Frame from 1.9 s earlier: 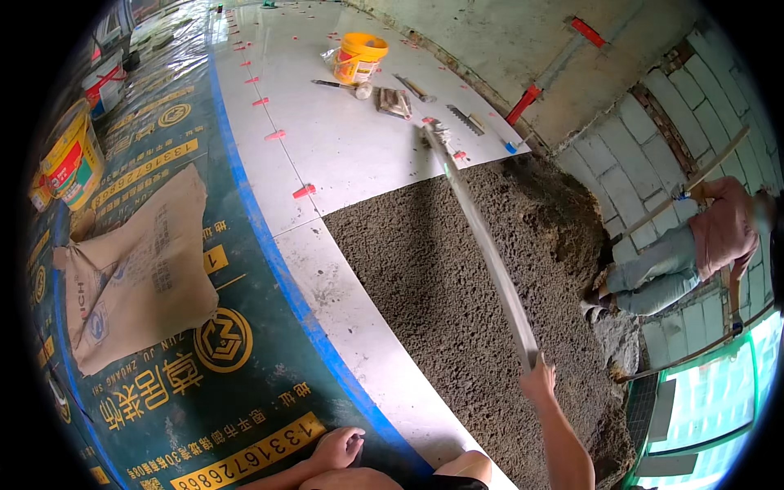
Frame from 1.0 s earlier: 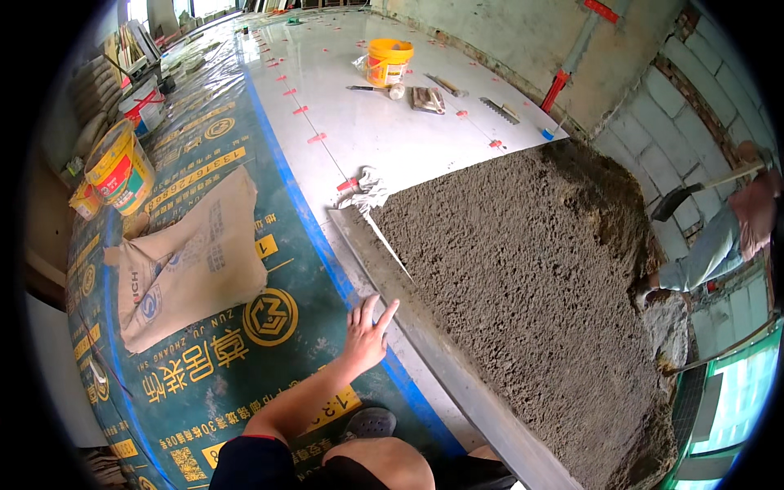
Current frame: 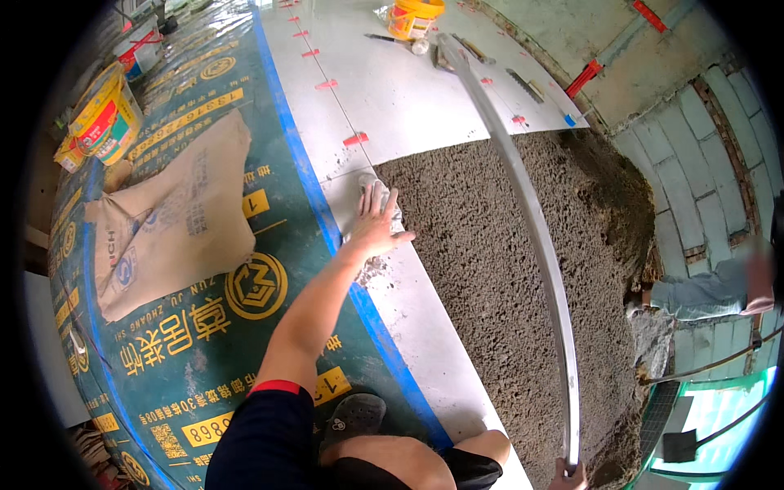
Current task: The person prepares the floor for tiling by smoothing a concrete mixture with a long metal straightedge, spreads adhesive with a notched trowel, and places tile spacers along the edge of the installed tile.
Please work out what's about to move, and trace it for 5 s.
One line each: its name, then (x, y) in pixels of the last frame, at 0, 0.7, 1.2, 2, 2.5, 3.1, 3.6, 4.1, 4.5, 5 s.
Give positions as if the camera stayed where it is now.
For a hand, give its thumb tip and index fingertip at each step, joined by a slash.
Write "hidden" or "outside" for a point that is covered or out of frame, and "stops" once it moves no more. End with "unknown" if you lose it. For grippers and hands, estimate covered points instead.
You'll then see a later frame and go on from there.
long metal straightedge: (543, 245) (544, 207) (564, 273) (524, 370) (518, 405) (558, 457) outside outside (593, 449) (558, 395)
dirty white rag: (377, 214) (388, 253) (333, 177) (475, 401) (527, 380) (478, 446) (469, 485) (528, 467) outside (544, 405)
left hand: (412, 236)/(392, 191) (380, 236)/(371, 228) (350, 194)/(340, 178) (446, 420)/(470, 422) (503, 391)/(513, 395) (465, 444)/(478, 456) (452, 482)/outside (536, 461)/(538, 448) outside/(503, 486) (570, 379)/(552, 381)
right hand: (562, 461)/(571, 460) (549, 445)/(561, 451) (579, 428)/(589, 428) outside/(572, 487) outside outside outside outside outside outside

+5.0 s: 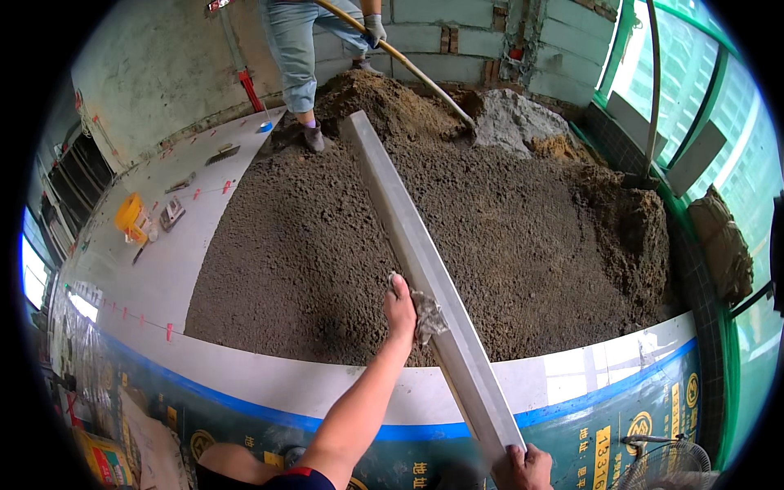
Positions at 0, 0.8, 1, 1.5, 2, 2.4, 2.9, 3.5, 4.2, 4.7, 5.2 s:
long metal straightedge: (431, 288) (458, 282) (435, 289) (419, 325) (452, 300) (451, 335) (463, 366) (477, 345) (429, 365) (444, 335) (418, 375)
dirty white rag: (423, 312) (481, 389) (455, 363) (380, 274) (466, 347) (417, 289) (375, 258) (399, 277) (307, 234) (400, 289) (316, 244)
left hand: (397, 274)/(405, 289) (495, 399)/(463, 356) (455, 355)/(434, 341) (371, 262)/(375, 265) (456, 336)/(454, 326) (397, 274)/(406, 276) (362, 248)/(367, 250) (396, 254)/(373, 260) (295, 218)/(298, 222) (383, 265)/(393, 267) (309, 229)/(311, 233)
right hand: (507, 453)/(517, 452) (497, 328)/(498, 347) (485, 341)/(482, 360) (486, 391)/(489, 405) (500, 348)/(505, 366) (510, 390)/(514, 410) (552, 448)/(554, 468) (547, 435)/(553, 446) (539, 467)/(537, 468) (499, 405)/(500, 419) (516, 474)/(518, 477)

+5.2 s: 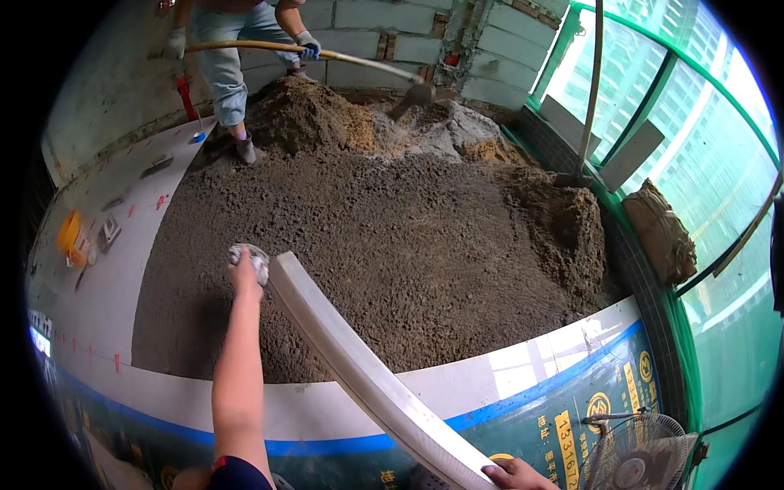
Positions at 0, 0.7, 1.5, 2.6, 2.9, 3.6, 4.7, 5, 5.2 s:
long metal straightedge: (368, 386) (547, 399) (554, 450) (590, 389) hidden hidden hidden hidden hidden
dirty white rag: (251, 261) (338, 315) (441, 387) (551, 390) hidden hidden hidden hidden hidden
left hand: (243, 245)/(245, 249) (335, 296)/(329, 287) (461, 402)/(450, 377) (341, 407)/(305, 408) (484, 379)/(458, 351) (135, 434)/(131, 417) (144, 371)/(125, 373) (153, 353)/(142, 350) (151, 356)/(133, 353)
right hand: (485, 468)/(487, 471) (539, 440)/(541, 449) outside (545, 393)/(555, 381) (521, 416)/(540, 406) (379, 400)/(369, 388) (325, 425)/(336, 414) (271, 379)/(281, 370) (264, 355)/(274, 349)

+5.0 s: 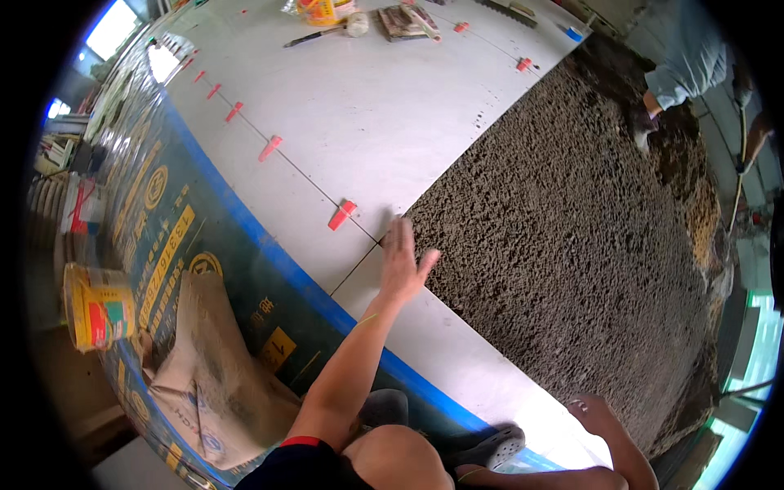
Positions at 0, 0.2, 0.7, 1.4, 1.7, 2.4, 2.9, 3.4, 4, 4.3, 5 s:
notched trowel with wooden handle: (508, 11) (508, 11) (508, 11) (508, 11) (508, 11) (509, 22) (567, 36) (547, 102) (534, 119) (510, 137) (454, 192)
left hand: (433, 254)/(401, 223) (414, 242)/(381, 214) (371, 179)/(343, 163) (403, 73)/(381, 59) (398, 68)/(377, 56) (401, 69)/(374, 62) (398, 63)/(374, 53) (395, 64)/(373, 52) (396, 63)/(375, 51) (398, 60)/(377, 48) (397, 89)/(385, 80)
right hand: (571, 410)/(575, 401) (583, 387)/(584, 381) (524, 278)/(529, 240) (446, 106)/(468, 92) (486, 91)/(507, 83) (529, 18)/(523, 22) (591, 28)/(583, 33) (554, 90)/(557, 106) (544, 98)/(549, 115) (520, 119)/(522, 136) (467, 158)/(474, 178)

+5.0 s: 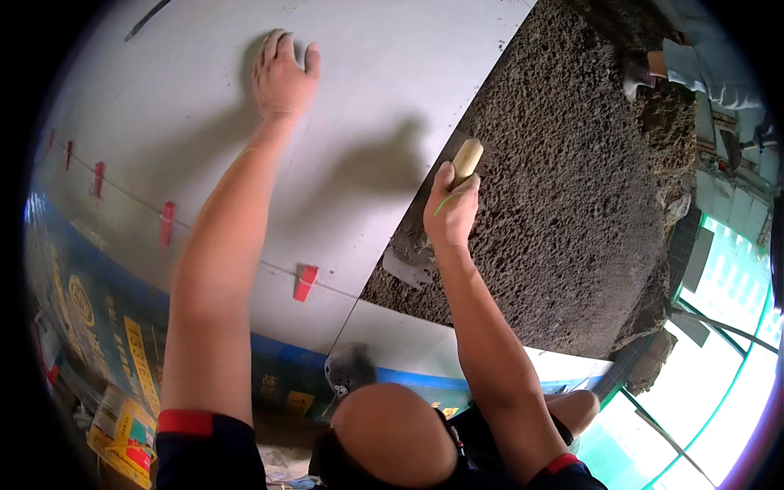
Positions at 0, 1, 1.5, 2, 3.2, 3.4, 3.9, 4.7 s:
notched trowel with wooden handle: (431, 211) (436, 238) (423, 248) (537, 254) (565, 329) (582, 353) (598, 360) (597, 352)
left hand: (313, 47)/(289, 34) (323, 105)/(301, 86) (323, 105)/(302, 85) (308, 104)/(294, 85) (571, 341)/(544, 335) (590, 365)/(579, 353) (599, 361)/(598, 356) (598, 352)/(596, 343)
right hand: (445, 163)/(452, 180) (452, 206)/(453, 203) (432, 215)/(436, 218) (535, 239)/(536, 228) (542, 347)/(547, 342) (576, 364)/(588, 359) (546, 385)/(547, 392) (543, 384)/(546, 391)

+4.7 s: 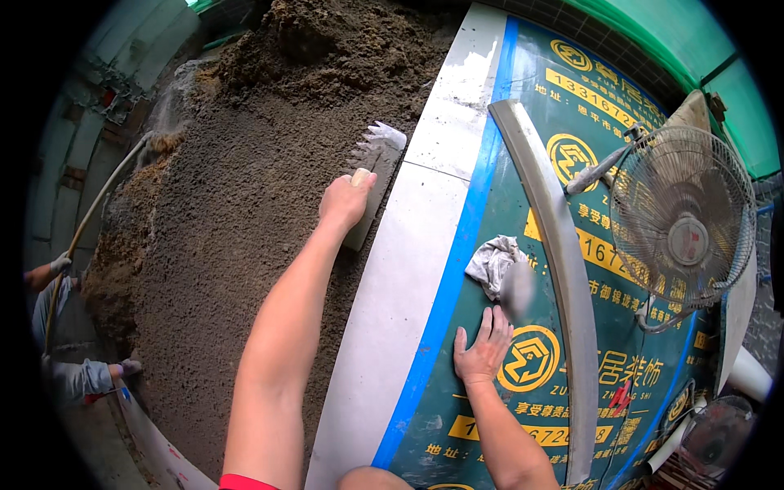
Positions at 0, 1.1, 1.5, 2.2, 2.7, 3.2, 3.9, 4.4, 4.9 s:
notched trowel with wooden handle: (370, 184) (351, 248) (327, 317) (302, 432) (294, 474) outside outside outside outside
left hand: (372, 176)/(356, 193) (359, 266)/(341, 273) (342, 340)/(325, 341) (317, 449)/(305, 444) outside/(300, 485) outside outside outside outside
right hand: (462, 330)/(489, 309) (467, 328)/(492, 307) (474, 324)/(498, 304) (486, 305)/(509, 286) (459, 406)/(476, 389) (437, 439)/(444, 421) (432, 428)/(433, 403) outside outside

